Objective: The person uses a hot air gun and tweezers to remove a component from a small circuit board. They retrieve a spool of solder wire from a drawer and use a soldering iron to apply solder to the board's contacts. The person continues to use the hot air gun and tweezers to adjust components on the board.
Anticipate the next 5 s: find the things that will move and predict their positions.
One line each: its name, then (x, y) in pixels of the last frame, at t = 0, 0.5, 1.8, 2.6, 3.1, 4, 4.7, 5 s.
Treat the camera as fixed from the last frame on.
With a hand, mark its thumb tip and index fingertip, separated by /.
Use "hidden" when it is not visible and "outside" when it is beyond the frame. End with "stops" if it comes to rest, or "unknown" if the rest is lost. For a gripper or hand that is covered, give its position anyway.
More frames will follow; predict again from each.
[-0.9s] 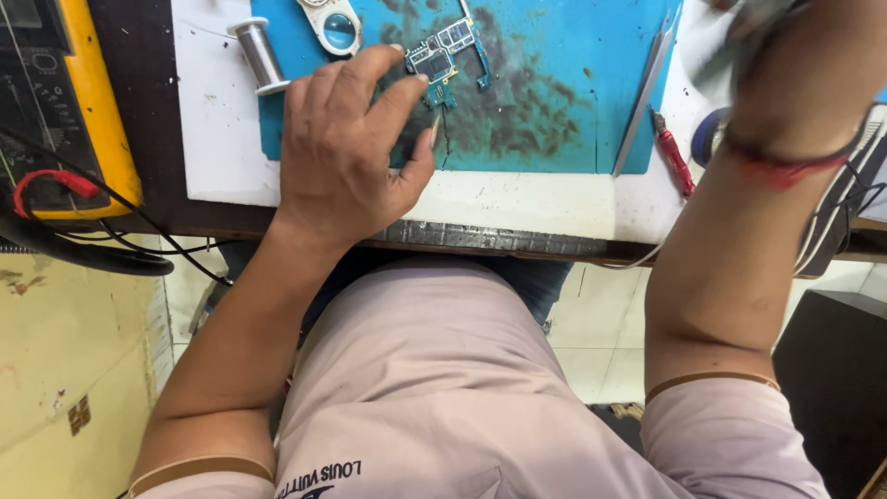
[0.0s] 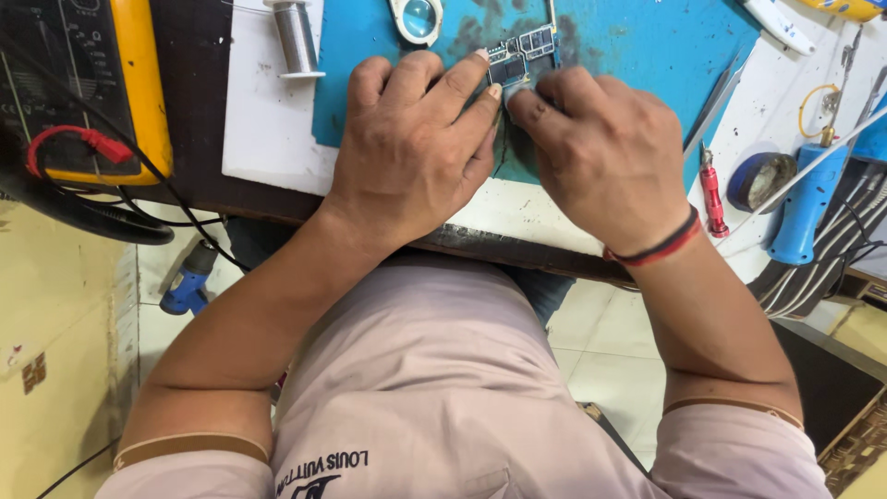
stained grey cloth: hidden hidden (616, 191) (747, 106) (809, 110) stops
metal tweezers: (711, 107) (711, 107) (711, 107) (711, 107) (711, 107) (699, 161) (827, 270) (836, 274)
left hand: (483, 129)/(486, 96) (482, 129)/(485, 96) (475, 132)/(487, 94) (491, 146)/(471, 154) (491, 146)/(471, 158) (494, 152)/(490, 143) (490, 143)/(483, 136) (492, 143)/(486, 133)
right hand: (532, 124)/(522, 107) (534, 133)/(510, 114) (574, 172)/(604, 188) (710, 138)/(719, 174) (546, 207)/(576, 224) (705, 173)/(712, 182) (807, 226)/(822, 221) (831, 246)/(831, 238)

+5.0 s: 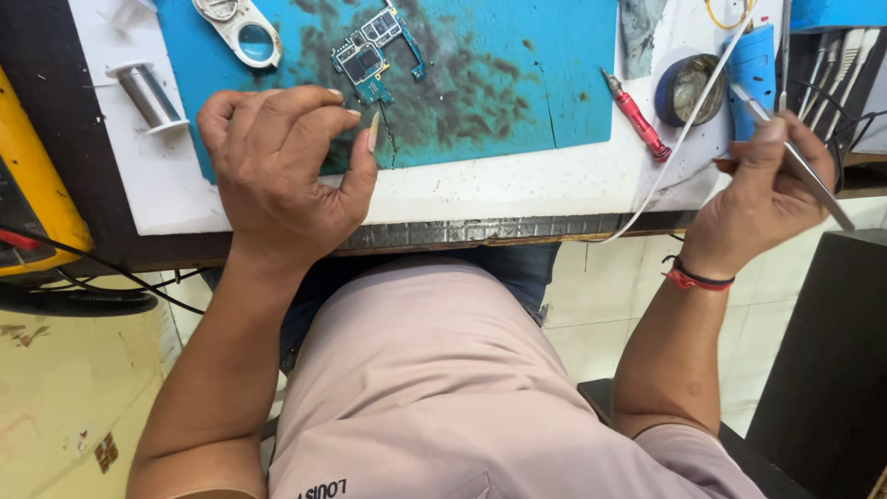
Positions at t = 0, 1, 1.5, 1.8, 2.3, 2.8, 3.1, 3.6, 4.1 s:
small circuit board: (370, 53) (370, 53) (370, 53) (370, 53) (370, 53) (370, 53) (370, 53) (370, 53) (358, 37)
metal tweezers: (793, 157) (798, 144) (773, 86) (700, 62) (615, 139) (543, 156) (483, 161) (449, 113) (415, 107)
black and yellow hot air gun: hidden hidden hidden hidden hidden hidden hidden outside (64, 194)
left hand: (360, 137)/(346, 130) (355, 138)/(343, 130) outside outside outside outside outside outside (154, 118)/(118, 124)
right hand: (778, 129)/(781, 121) (796, 120)/(775, 117) (820, 112)/(786, 104) (756, 86)/(700, 117) (638, 129)/(608, 121) (535, 154)/(534, 122) (482, 167)/(476, 135) (422, 130)/(419, 69) (398, 109)/(392, 86)

